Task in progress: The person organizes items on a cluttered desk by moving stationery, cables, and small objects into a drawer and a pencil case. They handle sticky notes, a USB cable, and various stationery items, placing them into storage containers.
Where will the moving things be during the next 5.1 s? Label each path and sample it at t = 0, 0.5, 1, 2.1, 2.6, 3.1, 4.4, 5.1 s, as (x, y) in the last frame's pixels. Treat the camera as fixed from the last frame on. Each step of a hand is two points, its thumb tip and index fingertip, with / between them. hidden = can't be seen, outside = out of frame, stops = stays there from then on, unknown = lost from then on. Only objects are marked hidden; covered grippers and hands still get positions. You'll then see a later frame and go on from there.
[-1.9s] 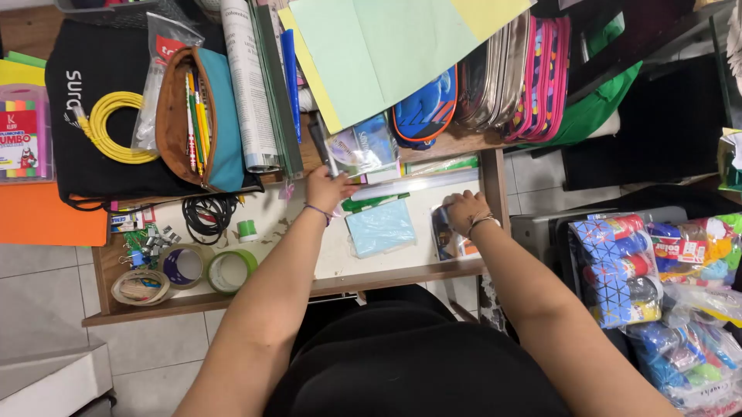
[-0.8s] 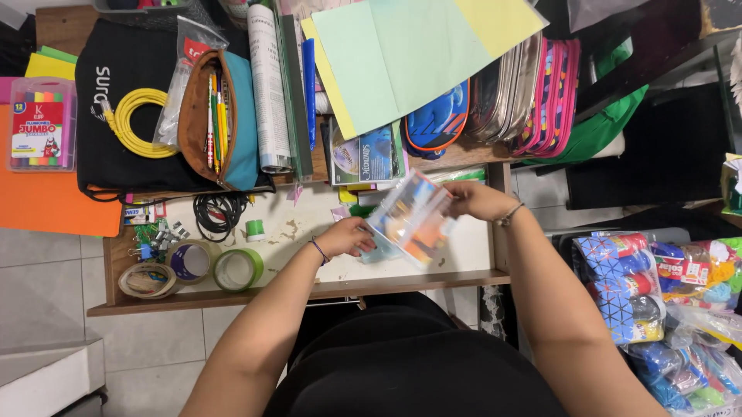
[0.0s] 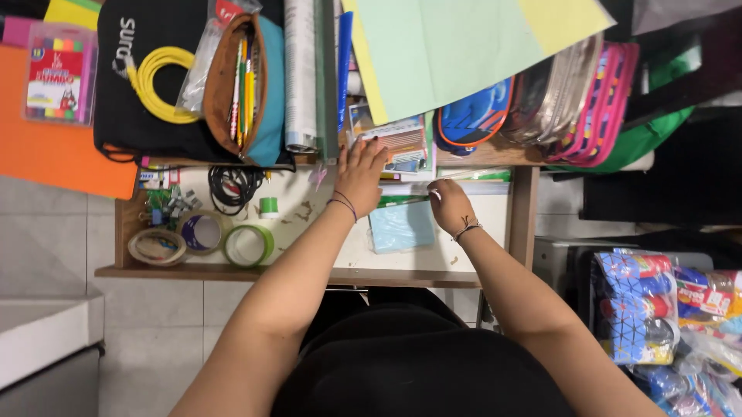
light blue paper packet: (401, 227) (401, 227) (395, 235) (408, 249) stops
green tape roll: (248, 246) (248, 246) (247, 242) (310, 332) hidden hidden hidden hidden
small green clip: hidden (431, 195) hidden outside outside hidden hidden hidden
left hand: (377, 191)/(385, 151) (306, 246)/(313, 233) (272, 268)/(267, 251) (470, 392)/(491, 381) outside outside outside outside
right hand: (428, 193)/(427, 186) (419, 195)/(434, 194) (429, 208)/(442, 205) outside outside outside outside outside

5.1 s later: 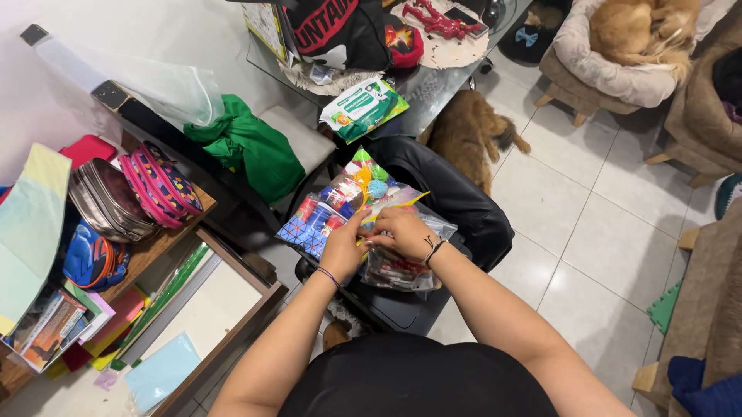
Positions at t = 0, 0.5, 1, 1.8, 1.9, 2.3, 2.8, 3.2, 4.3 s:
small green clip: hidden hidden hidden hidden hidden (397, 224) (390, 231) (383, 237) hidden
left hand: (372, 245)/(370, 211) (372, 249)/(372, 231) (377, 246)/(379, 234) (377, 236)/(375, 233) (375, 236)/(374, 235) (375, 235)/(375, 234) (379, 238)/(375, 235) (379, 239)/(376, 238) (385, 247)/(384, 244)
right hand: (370, 242)/(375, 237) (372, 248)/(380, 241) (393, 233)/(389, 229) (394, 228)/(394, 213) (395, 230)/(395, 217) (394, 232)/(395, 221) (386, 233)/(389, 221) (386, 239)/(390, 232) (401, 245)/(401, 239)

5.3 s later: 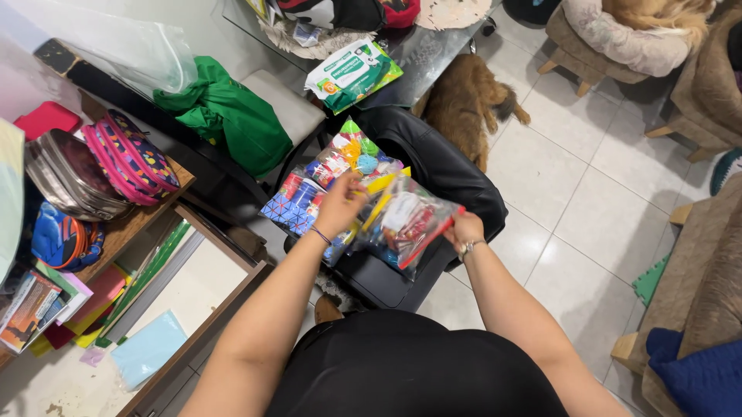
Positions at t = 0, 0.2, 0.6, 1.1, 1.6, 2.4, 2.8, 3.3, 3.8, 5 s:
bundle of long green strips: (146, 278) (146, 278) (146, 278) (146, 278) (146, 278) (165, 289) (140, 294) outside outside outside
long translucent white ruler: (156, 285) (156, 285) (156, 285) (156, 285) (156, 285) (156, 285) (156, 285) (156, 285) (156, 285) (168, 306)
left hand: (365, 199)/(360, 177) (386, 235)/(389, 216) (343, 259)/(336, 240) (179, 406)/(162, 392) outside (61, 391)/(50, 381) (33, 369)/(25, 353) outside outside (113, 365)/(106, 361)
right hand: (452, 210)/(455, 209) (441, 226)/(461, 200) (374, 260)/(361, 242) (272, 345)/(255, 338) (199, 347)/(167, 339) (180, 255)/(180, 257) (164, 275)/(163, 271) outside/(13, 317) outside (183, 291)/(186, 291)

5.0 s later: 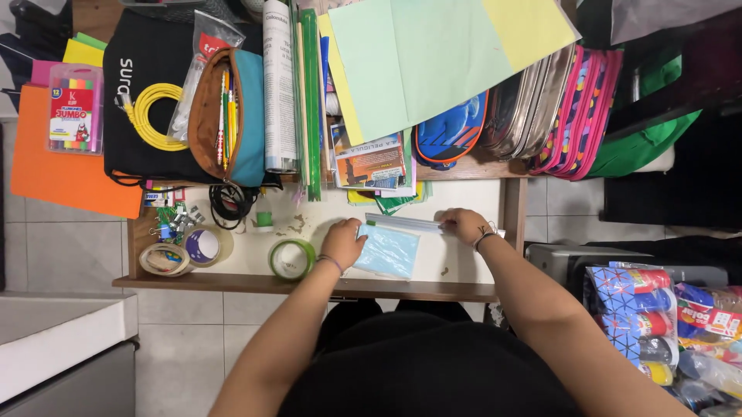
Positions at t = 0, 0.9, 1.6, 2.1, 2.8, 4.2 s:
long translucent white ruler: (423, 226) (376, 146) (308, 110) (308, 110) hidden hidden
small green clip: (371, 222) (372, 234) (332, 241) outside outside hidden
left hand: (364, 237)/(359, 224) (376, 239)/(377, 226) (336, 245)/(328, 237) outside outside outside
right hand: (442, 226)/(440, 224) (383, 157)/(386, 151) (320, 250)/(326, 213) outside outside outside

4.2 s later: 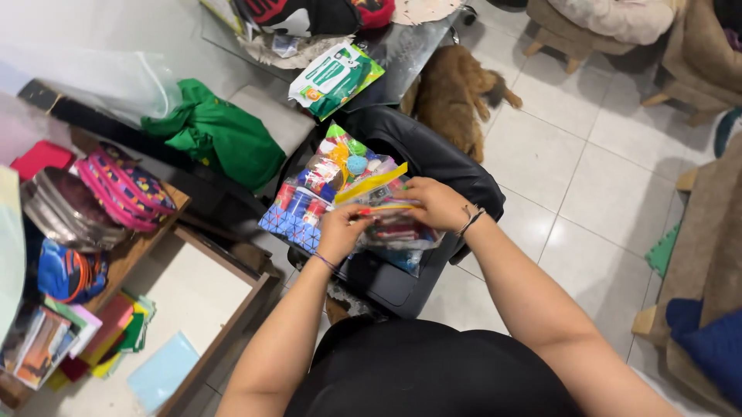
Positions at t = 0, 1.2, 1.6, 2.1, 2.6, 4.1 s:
left hand: (375, 220)/(373, 209) (383, 216)/(381, 210) (379, 219)/(376, 219) (379, 218)/(375, 218) (374, 217)/(377, 211) (371, 192)/(366, 189)
right hand: (404, 213)/(394, 195) (403, 215)/(407, 212) (408, 208)/(404, 206) (391, 214)/(388, 201) (394, 224)/(387, 213) (410, 193)/(414, 192)

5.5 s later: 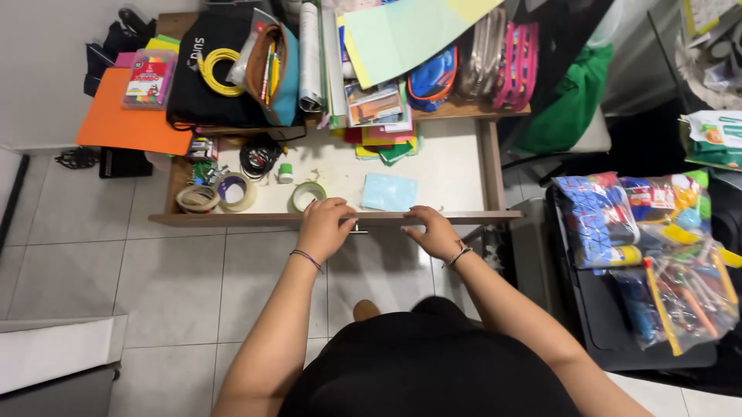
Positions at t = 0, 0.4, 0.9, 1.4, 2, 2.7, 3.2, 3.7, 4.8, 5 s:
light blue paper packet: (388, 192) (388, 192) (388, 192) (391, 191) (385, 195) (330, 169) hidden hidden hidden hidden
stack of colored paper squares: (385, 142) (385, 142) (392, 158) (404, 158) (459, 171) (377, 147) (383, 27) (364, 27) (352, 22) (352, 22)
left hand: (353, 221)/(354, 214) (341, 203)/(340, 197) (376, 157)/(360, 154) (373, 180)/(359, 167) (376, 198)/(369, 189) (337, 166)/(337, 147) (326, 86)/(324, 76) (265, 169)/(261, 161) (145, 199)/(149, 188) (147, 186)/(151, 175)
right hand: (406, 229)/(404, 215) (428, 179)/(439, 171) (426, 148)/(433, 151) (411, 148)/(417, 145) (467, 171)/(468, 173) (391, 146)/(395, 142) (402, 51)/(394, 59) (373, 31)/(371, 49) (271, 180)/(263, 171) (264, 175)/(262, 168)

